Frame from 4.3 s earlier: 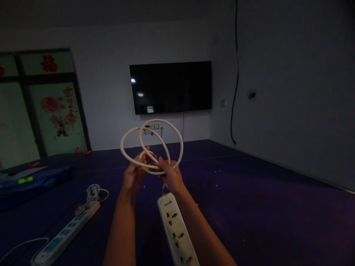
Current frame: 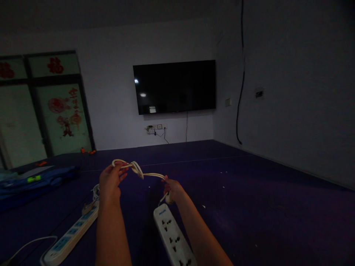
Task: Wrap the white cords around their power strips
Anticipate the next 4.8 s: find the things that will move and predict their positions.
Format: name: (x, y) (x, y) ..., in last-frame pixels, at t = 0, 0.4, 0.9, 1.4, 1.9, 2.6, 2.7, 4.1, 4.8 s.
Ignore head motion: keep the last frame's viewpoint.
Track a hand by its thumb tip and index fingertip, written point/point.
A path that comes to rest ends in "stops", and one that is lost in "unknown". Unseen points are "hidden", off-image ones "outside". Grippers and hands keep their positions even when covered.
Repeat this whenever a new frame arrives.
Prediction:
white power strip with white cord: (173, 236) (140, 251) (116, 246) (95, 242) (85, 254) stops
left hand: (124, 165)/(122, 164) (104, 178)/(101, 179) unknown
right hand: (165, 175)/(164, 181) (151, 187)/(147, 196) unknown

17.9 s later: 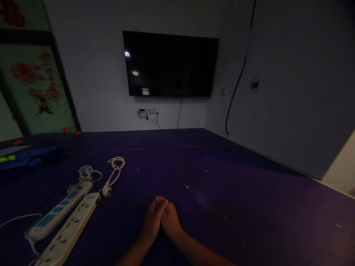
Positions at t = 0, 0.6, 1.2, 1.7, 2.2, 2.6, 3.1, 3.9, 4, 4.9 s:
white power strip with white cord: (71, 228) (71, 228) (71, 228) (71, 228) (71, 228) (71, 228) (71, 228) (70, 229) (69, 230) (88, 226)
left hand: (166, 200)/(168, 206) (167, 201)/(168, 207) (166, 201)/(168, 206) (166, 201)/(168, 205) (167, 201)/(169, 207) (154, 194)/(155, 187) (124, 186)/(121, 179) (118, 186)/(116, 181) (118, 187)/(116, 181) (137, 187)/(140, 182)
right hand: (157, 199)/(156, 211) (157, 199)/(156, 212) (157, 199)/(156, 211) (157, 199)/(157, 211) (157, 199)/(157, 211) (168, 192)/(168, 207) (176, 182)/(178, 196) (176, 182)/(176, 196) (176, 182)/(176, 196) (181, 180)/(177, 189)

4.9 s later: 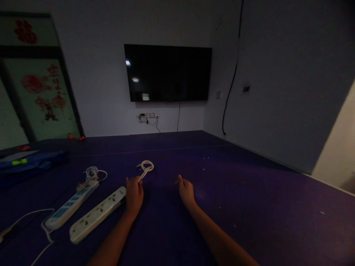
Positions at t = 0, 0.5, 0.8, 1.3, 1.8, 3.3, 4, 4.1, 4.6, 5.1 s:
white power strip with white cord: (100, 213) (116, 212) (117, 210) (126, 199) stops
left hand: (140, 183)/(143, 179) (158, 202)/(161, 200) (157, 196)/(159, 194) (158, 189)/(163, 187) (169, 205)/(159, 183) (158, 192)/(159, 198) (151, 188)/(153, 190) (151, 188)/(154, 189) (165, 199)/(166, 198) (158, 203)/(167, 199)
right hand: (179, 175)/(176, 185) (187, 180)/(187, 179) (192, 179)/(192, 173) (200, 175)/(204, 166) (188, 185)/(178, 177) (178, 197)/(167, 188) (180, 192)/(174, 190) (181, 189)/(176, 189) (183, 181)/(182, 183) (187, 182)/(187, 182)

